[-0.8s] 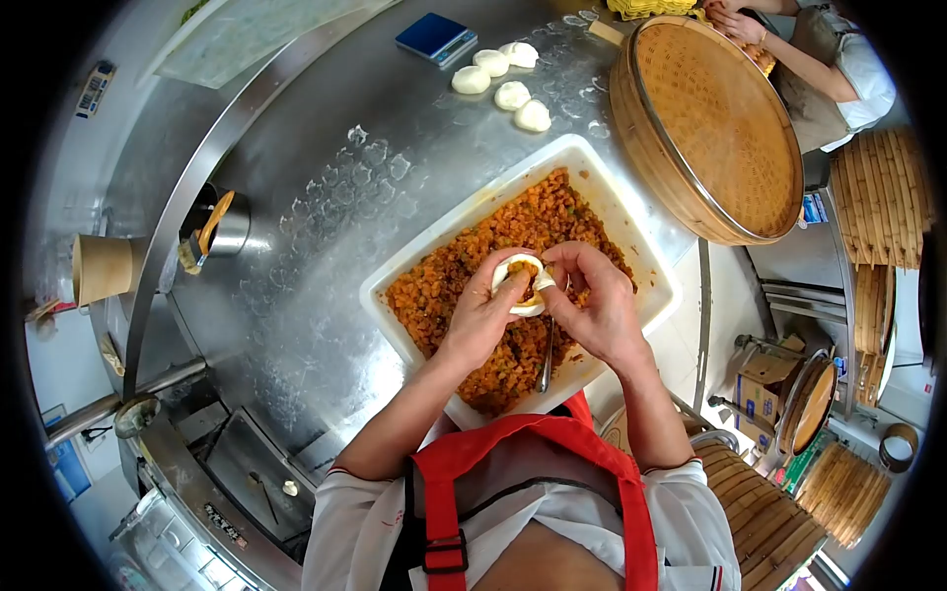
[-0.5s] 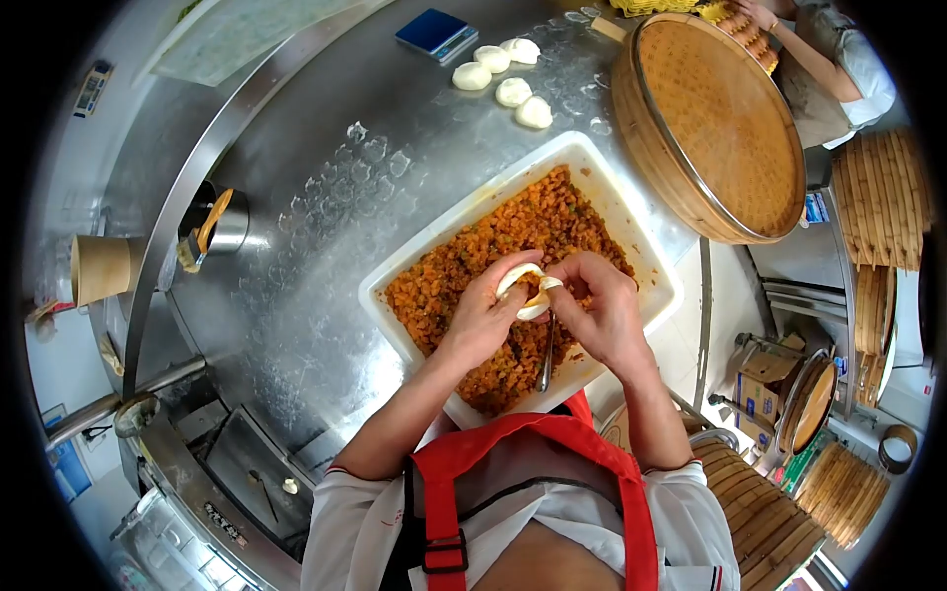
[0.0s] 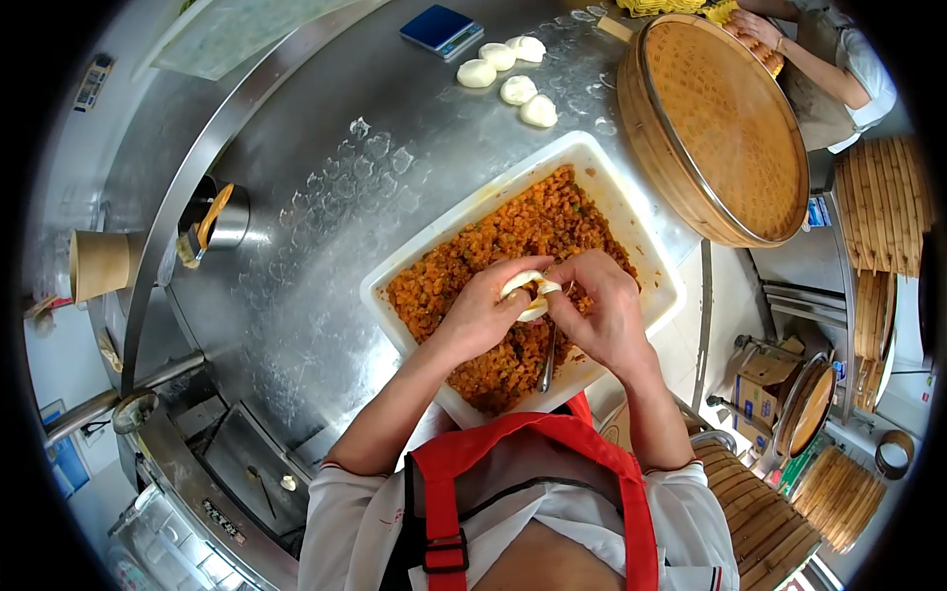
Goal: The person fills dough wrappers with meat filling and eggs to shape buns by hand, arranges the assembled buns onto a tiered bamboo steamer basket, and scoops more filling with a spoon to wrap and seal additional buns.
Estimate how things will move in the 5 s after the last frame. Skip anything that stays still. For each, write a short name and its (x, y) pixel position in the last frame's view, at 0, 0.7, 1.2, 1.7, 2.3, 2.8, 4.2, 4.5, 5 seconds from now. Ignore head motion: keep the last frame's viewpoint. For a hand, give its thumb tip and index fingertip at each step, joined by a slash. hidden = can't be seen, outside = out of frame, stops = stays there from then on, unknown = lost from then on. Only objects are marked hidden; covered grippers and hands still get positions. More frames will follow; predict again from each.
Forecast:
filled white dough bun: (527, 294) (527, 297) (520, 297) (510, 305) (505, 311) (497, 309) (504, 341) (506, 365) (506, 364)
left hand: (523, 296)/(544, 261) (525, 290)/(541, 264) (514, 269)/(534, 253) (474, 241)/(533, 274) (477, 239)/(530, 292) (462, 236)/(530, 280) (504, 276)/(534, 321) (514, 302)/(535, 349) (494, 300)/(545, 331)
right hand: (559, 292)/(559, 279) (553, 292)/(555, 277) (552, 296)/(552, 279) (537, 307)/(536, 290) (537, 316)/(532, 299) (532, 316)/(526, 303) (535, 353)/(526, 341) (532, 384)/(517, 373) (532, 379)/(521, 370)

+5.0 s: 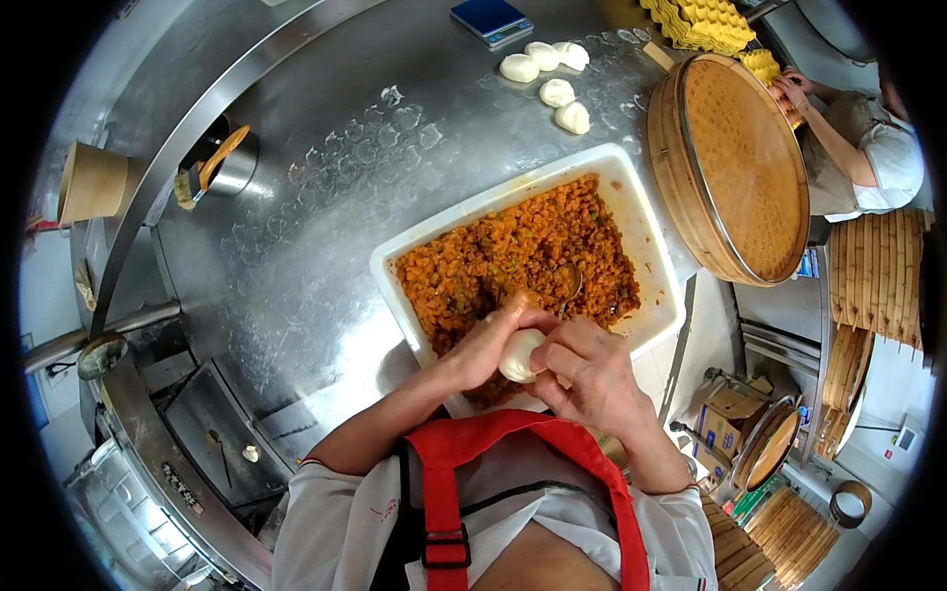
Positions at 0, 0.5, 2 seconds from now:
filled white dough bun: (521, 356) (493, 336) (520, 333)
left hand: (518, 291)/(557, 329) (468, 277)/(522, 323) (491, 272)/(547, 304)
right hand: (548, 374)/(542, 363) (580, 286)/(581, 269) (556, 343)/(553, 325)

